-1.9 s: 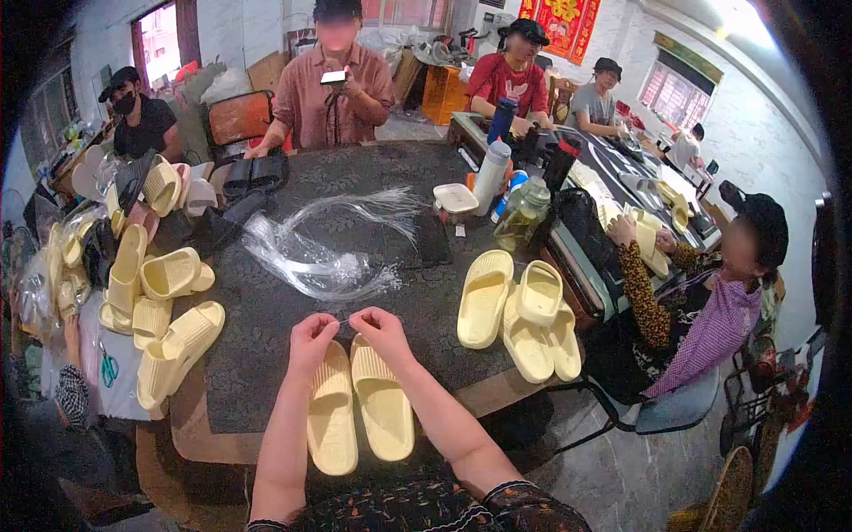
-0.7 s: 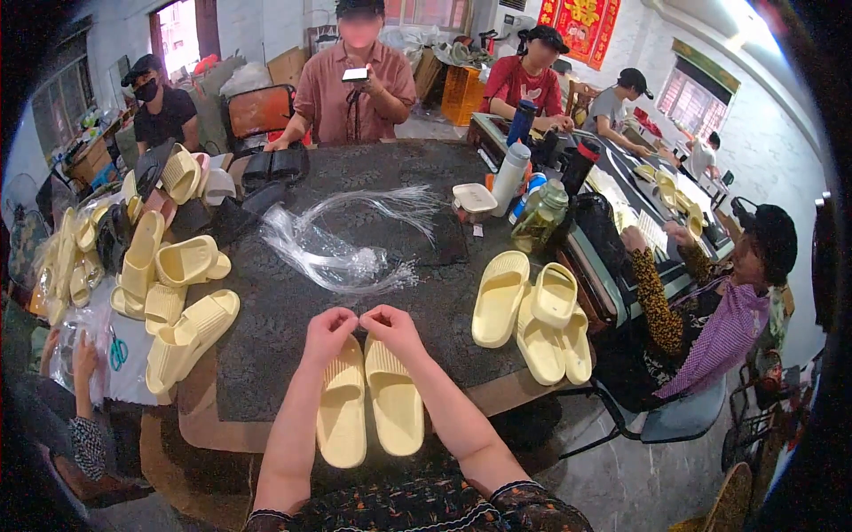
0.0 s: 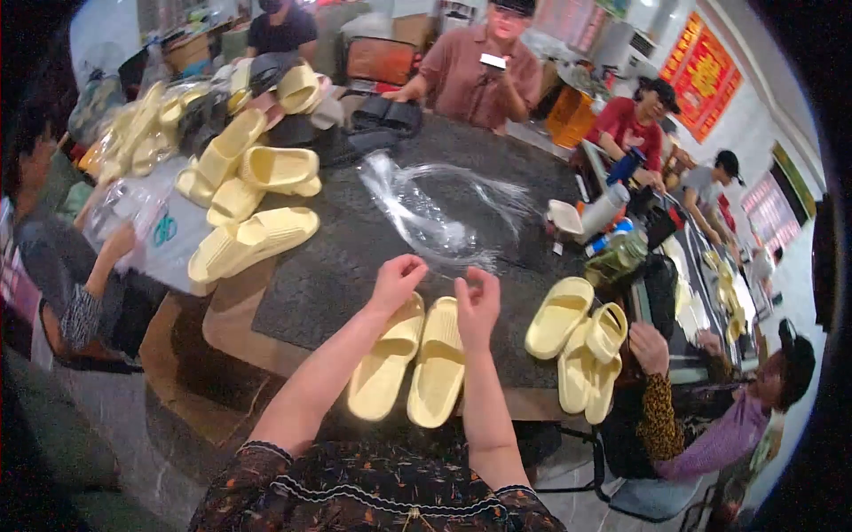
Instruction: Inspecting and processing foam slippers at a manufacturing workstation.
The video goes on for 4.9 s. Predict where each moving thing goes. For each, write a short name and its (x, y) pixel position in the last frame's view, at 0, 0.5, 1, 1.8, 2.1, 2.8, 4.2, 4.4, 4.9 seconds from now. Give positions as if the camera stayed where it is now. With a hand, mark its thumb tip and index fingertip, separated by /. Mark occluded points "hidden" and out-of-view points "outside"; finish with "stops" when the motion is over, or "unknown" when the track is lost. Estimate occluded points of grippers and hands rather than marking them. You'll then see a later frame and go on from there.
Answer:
yellow foam slipper: (386, 362) (385, 354) (417, 365) (566, 317) stops
yellow foam slipper: (438, 363) (442, 353) (465, 333) (603, 320) stops
yellow foam slipper: (224, 254) (224, 254) (229, 243) (360, 343) (362, 342) (350, 344) (376, 354) (372, 354) (387, 342)
yellow foam slipper: (273, 234) (273, 234) (285, 233) (435, 324) (442, 317) (430, 318) (446, 334) (491, 331) (435, 356)
left hand: (425, 268)/(424, 267) (378, 235)/(363, 223) (290, 234)/(258, 222) (404, 347)/(408, 334) (399, 343)/(406, 337) (392, 340)/(395, 332) (394, 356)/(383, 318) (359, 348)/(359, 314) (395, 320)/(421, 308)
right hand: (460, 281)/(472, 272) (411, 352)/(433, 353) (446, 354)/(456, 349) (569, 335)/(573, 317) (541, 451)/(559, 450) (574, 481)/(584, 470) (441, 350)/(461, 319) (499, 340)/(524, 316) (442, 339)/(439, 313)

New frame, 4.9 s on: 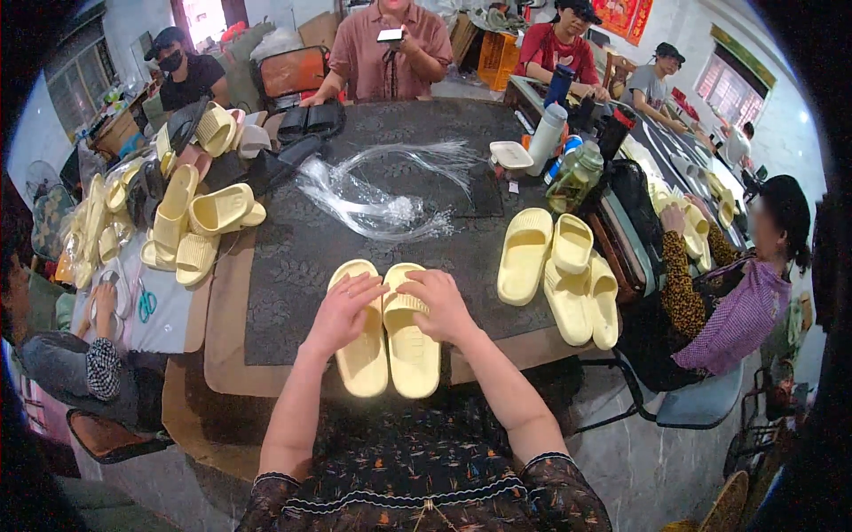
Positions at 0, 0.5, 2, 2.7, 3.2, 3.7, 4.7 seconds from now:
clear plastic tie: hidden hidden (494, 181) (615, 227) (441, 383) (368, 328) (372, 323)
left hand: (366, 309)/(385, 289) (376, 313)/(379, 294) (406, 252)/(408, 230) (403, 250)/(391, 226) (369, 257)/(370, 248) (361, 276)/(354, 280) (366, 265)/(369, 266)
right hand: (418, 313)/(404, 288) (439, 193)/(448, 196) (520, 168)/(513, 169) (646, 218)/(639, 233) (448, 390)/(462, 398) (371, 330)/(370, 343) (381, 326)/(376, 335)

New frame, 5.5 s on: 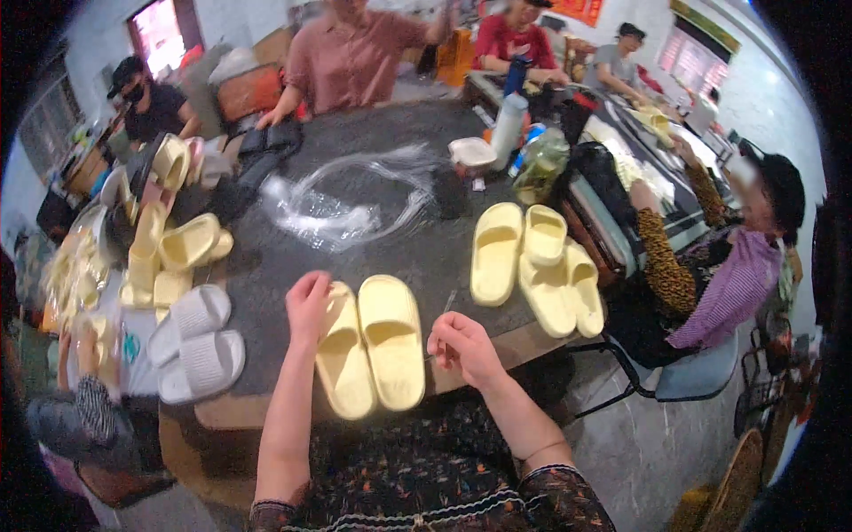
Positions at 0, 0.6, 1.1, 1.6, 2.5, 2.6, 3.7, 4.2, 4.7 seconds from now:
clear plastic tie: (445, 309) (380, 310) (381, 316) (362, 291) (352, 271) (354, 271) (355, 279) stops
left hand: (324, 277)/(328, 277) (382, 285)/(379, 282) (381, 291)/(382, 287) (348, 268)/(352, 265) (346, 271)/(346, 265) (346, 272)/(347, 266) (352, 280)/(353, 281) (355, 277)/(358, 280) (348, 275)/(350, 277)
right hand: (445, 321)/(443, 330) (378, 324)/(380, 326) (387, 336)/(385, 336) (395, 330)/(393, 336) (364, 278)/(365, 277) (365, 279)/(366, 278) (361, 281)/(362, 281) (363, 280)/(366, 277) (584, 209)/(572, 215)

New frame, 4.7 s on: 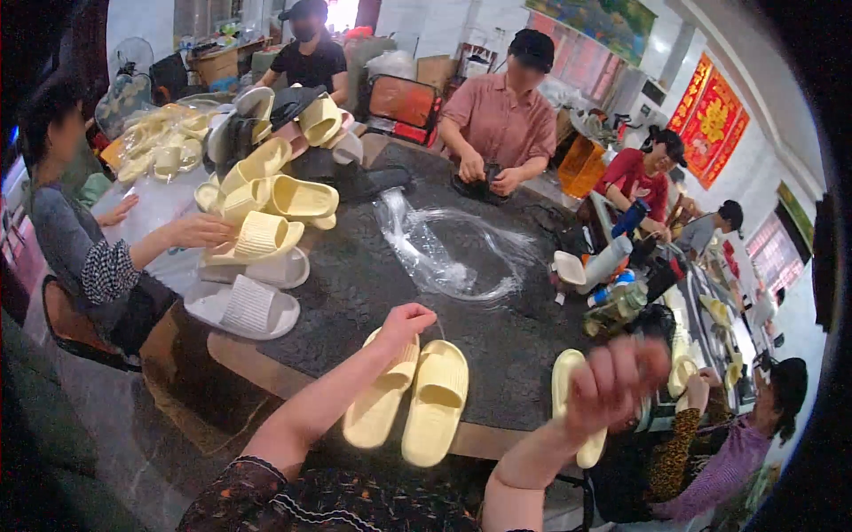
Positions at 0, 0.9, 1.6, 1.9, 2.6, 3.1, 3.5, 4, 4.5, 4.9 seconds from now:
right hand: (658, 366)/(653, 368) (501, 322)/(498, 315) (629, 506)/(618, 493) (504, 409)/(495, 414) (647, 521)/(657, 515) (431, 375)/(430, 366) (469, 395)/(466, 390) (439, 341)/(451, 329) (535, 300)/(532, 308) (438, 314)/(448, 302)

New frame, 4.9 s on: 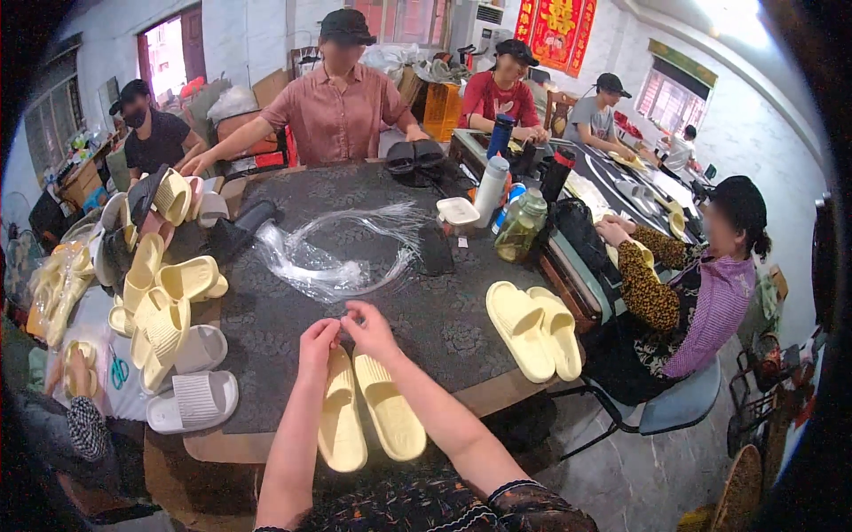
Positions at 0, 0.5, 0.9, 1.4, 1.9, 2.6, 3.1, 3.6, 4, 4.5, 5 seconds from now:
right hand: (345, 317)/(349, 302) (380, 305)/(382, 296) (649, 304)/(671, 308) (380, 329)/(379, 317) (347, 326)/(348, 324) stops

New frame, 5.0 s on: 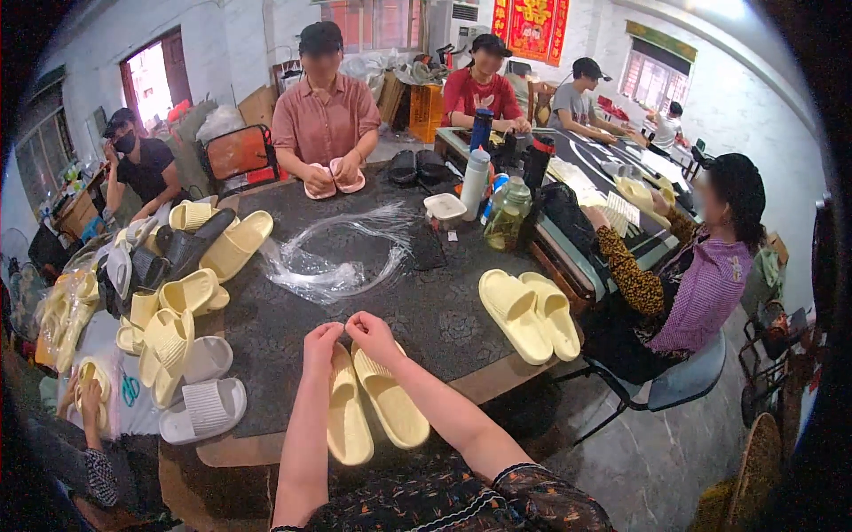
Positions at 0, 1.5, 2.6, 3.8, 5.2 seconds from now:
yellow foam slipper: (346, 408) (346, 408) (377, 403) (499, 308) (499, 310)
yellow foam slipper: (390, 396) (390, 396) (417, 373) (531, 292) (527, 297)
gray foam slipper: (206, 360) (206, 360) (206, 360) (306, 359) (344, 402)
gray foam slipper: (204, 411) (204, 411) (208, 409) (340, 400) (394, 384)
left hand: (337, 325)/(341, 324) (341, 325)/(341, 321) (211, 400)/(191, 393) (309, 411)/(292, 377) (349, 341)/(342, 329)
right hand: (348, 326)/(350, 327) (349, 324)/(353, 325) (397, 384)/(409, 380) (511, 299)/(531, 282) (399, 362)/(394, 344)

